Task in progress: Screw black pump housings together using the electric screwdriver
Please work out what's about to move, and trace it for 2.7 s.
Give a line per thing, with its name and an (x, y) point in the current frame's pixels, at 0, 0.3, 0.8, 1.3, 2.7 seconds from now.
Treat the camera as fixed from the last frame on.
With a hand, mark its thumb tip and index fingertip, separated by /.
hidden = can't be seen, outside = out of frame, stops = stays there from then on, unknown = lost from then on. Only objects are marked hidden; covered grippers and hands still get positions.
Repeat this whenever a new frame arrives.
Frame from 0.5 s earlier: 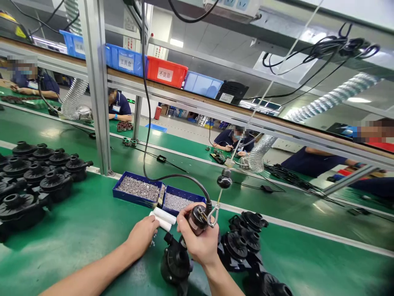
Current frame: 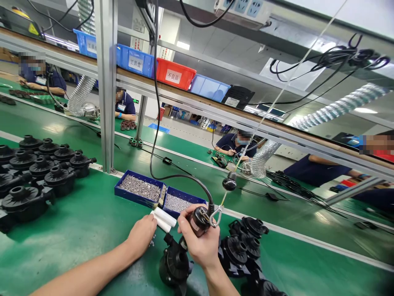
black electric screwdriver: (196, 224) (196, 225) (199, 225) (213, 233) (197, 230)
left hand: (151, 227)/(156, 230) (166, 249)/(162, 254) (174, 262)/(162, 256) (172, 267)/(164, 261) unknown
right hand: (181, 215)/(184, 214) (181, 215)/(185, 216) (184, 216)/(185, 216) (198, 223)/(203, 222) (182, 226)/(185, 223)

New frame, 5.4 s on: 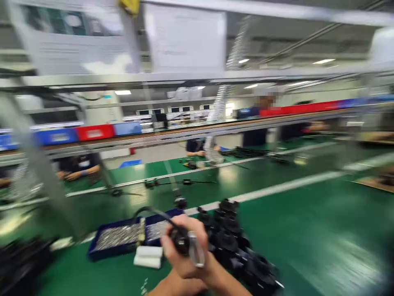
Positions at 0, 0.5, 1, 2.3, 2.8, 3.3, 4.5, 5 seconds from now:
black electric screwdriver: (181, 239) (172, 222) (166, 212) (165, 221) stops
black pump housing: hidden outside outside (100, 288) stops
small silver screws: hidden hidden hidden hidden (108, 230) (102, 231) (104, 249) hidden

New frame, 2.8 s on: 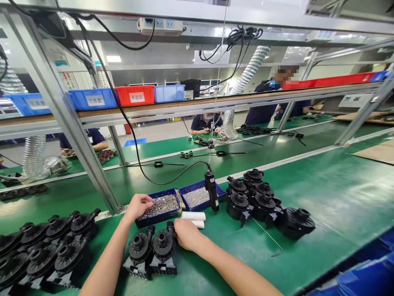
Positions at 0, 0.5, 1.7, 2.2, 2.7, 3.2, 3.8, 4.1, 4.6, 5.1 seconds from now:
black pump housing: (163, 247) (163, 247) (163, 247) (164, 247) (164, 247) (165, 247) (163, 270) (163, 269) (163, 266) (161, 263)
small silver screws: (150, 202) (148, 203) (172, 217) hidden hidden hidden hidden hidden hidden hidden
left hand: (158, 203)/(153, 204) (153, 202)/(149, 201) (178, 219)/(172, 216) (143, 246)/(148, 245) (144, 243)/(154, 238) (146, 244)/(153, 234) (158, 252)/(161, 238) (162, 258)/(161, 238) (151, 247)/(152, 231) (150, 249)/(157, 237)
right hand: (179, 235)/(177, 234) (182, 228)/(175, 226) (174, 223)/(172, 225) (170, 260)/(169, 263) (165, 255)/(159, 239) (167, 258)/(160, 239) (164, 292)/(161, 279) (163, 294)/(162, 275) (163, 292)/(161, 274) (165, 277)/(159, 272)

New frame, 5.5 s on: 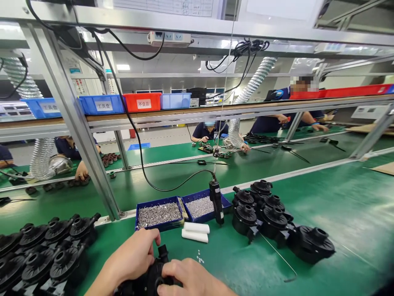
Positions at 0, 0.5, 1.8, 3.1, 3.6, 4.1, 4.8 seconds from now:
black pump housing: (158, 279) (158, 273) (159, 274) hidden hidden hidden (178, 259)
left hand: (145, 260)/(158, 248) (145, 243)/(153, 246) (147, 262)/(156, 251) unknown

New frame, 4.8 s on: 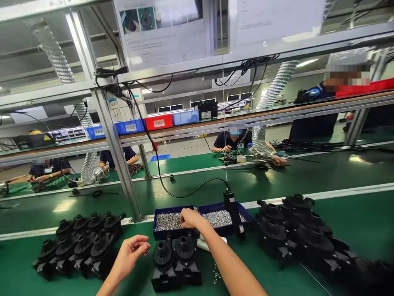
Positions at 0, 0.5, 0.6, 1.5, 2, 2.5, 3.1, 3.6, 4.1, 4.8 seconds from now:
black pump housing: (164, 261) (164, 261) (164, 261) (163, 259) (162, 257) (163, 256) (163, 258) outside outside outside
left hand: (150, 242)/(149, 241) (152, 251)/(154, 256) (152, 252)/(156, 256) (159, 271)/(163, 259) (160, 269)/(165, 258) (162, 269)/(163, 259) (164, 260)/(156, 241) outside/(147, 271) outside/(149, 283) outside/(156, 269)
right hand: (180, 227)/(182, 224) (176, 219)/(180, 219) (176, 219)/(180, 219) (174, 255)/(171, 251) (175, 250)/(172, 250) (177, 242)/(165, 231) (181, 244)/(173, 237) unknown

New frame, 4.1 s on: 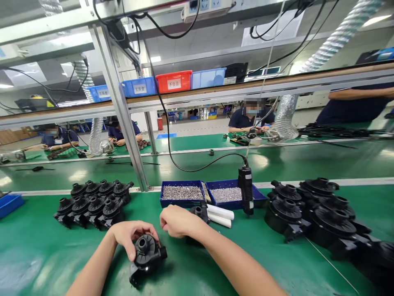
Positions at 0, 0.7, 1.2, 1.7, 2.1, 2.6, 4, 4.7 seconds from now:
black pump housing: (146, 254) (157, 254) (160, 255) stops
black pump housing: (113, 212) (113, 212) (126, 218) (170, 222) (170, 222) (170, 222) (170, 222) (168, 217)
small silver screws: hidden hidden hidden (179, 186) (153, 210) (154, 206) hidden hidden
left hand: (128, 265)/(157, 241) (142, 272)/(164, 230) (133, 211)/(129, 199) (156, 209)/(155, 203) (158, 213)/(154, 205) (153, 208)/(153, 207) (159, 209)/(163, 208) (160, 209)/(163, 207)

